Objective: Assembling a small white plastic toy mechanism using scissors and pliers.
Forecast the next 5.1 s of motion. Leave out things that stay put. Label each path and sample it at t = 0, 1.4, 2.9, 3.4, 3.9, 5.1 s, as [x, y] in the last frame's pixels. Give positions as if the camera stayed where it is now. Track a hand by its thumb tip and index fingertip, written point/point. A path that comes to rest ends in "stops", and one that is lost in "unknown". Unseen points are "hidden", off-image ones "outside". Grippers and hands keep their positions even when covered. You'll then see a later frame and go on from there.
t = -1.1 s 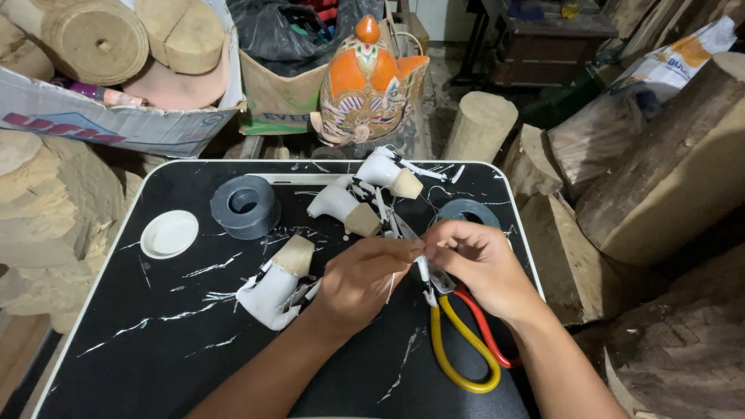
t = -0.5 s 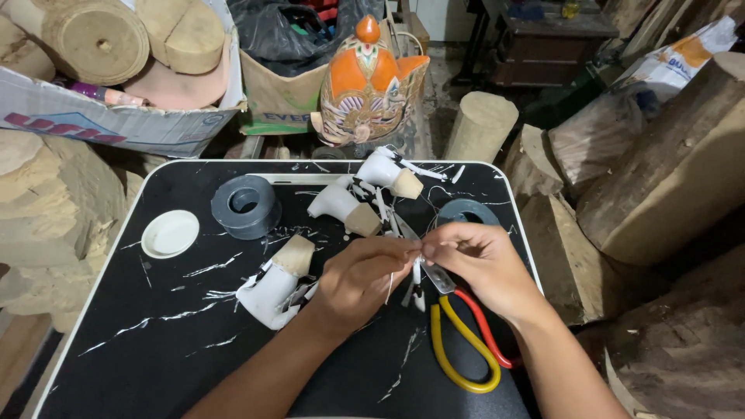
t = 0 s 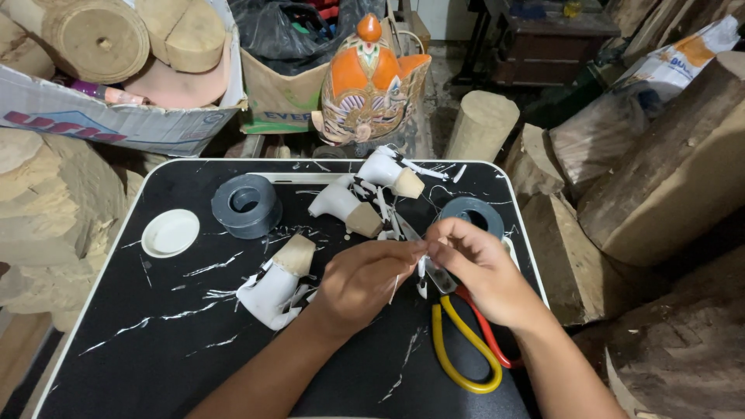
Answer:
small white jointed toy limb with string: [421, 268] [413, 254] [406, 262] [401, 260] [418, 265] [419, 262]
left hand: [425, 251]/[416, 252] [410, 241]/[394, 229] [414, 238]/[394, 233] [415, 241]/[399, 241] [420, 231]/[403, 237] [423, 238]/[407, 241]
right hand: [433, 249]/[422, 249] [427, 245]/[423, 234] [416, 250]/[411, 238] [424, 244]/[419, 231] [427, 251]/[418, 239] [442, 235]/[433, 230]

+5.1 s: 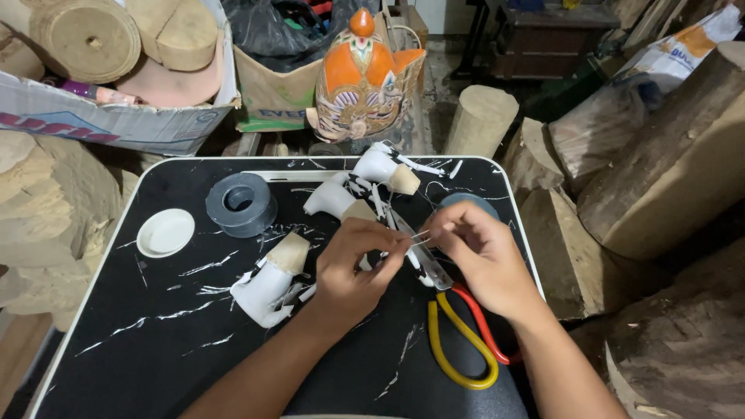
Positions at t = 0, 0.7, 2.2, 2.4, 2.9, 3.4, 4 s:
small white jointed toy limb with string: [413, 260] [403, 248] [432, 244] [427, 238] [412, 251] [408, 242] [410, 241]
left hand: [416, 236]/[400, 239] [411, 230]/[388, 235] [421, 260]/[407, 249] [395, 238]/[398, 232] [422, 246]/[413, 231] [410, 240]/[405, 228] [413, 239]/[403, 231]
right hand: [437, 232]/[428, 227] [430, 222]/[425, 216] [455, 208]/[448, 203] [450, 214]/[445, 208] [437, 226]/[433, 219] [421, 239]/[417, 223] [420, 239]/[410, 232]

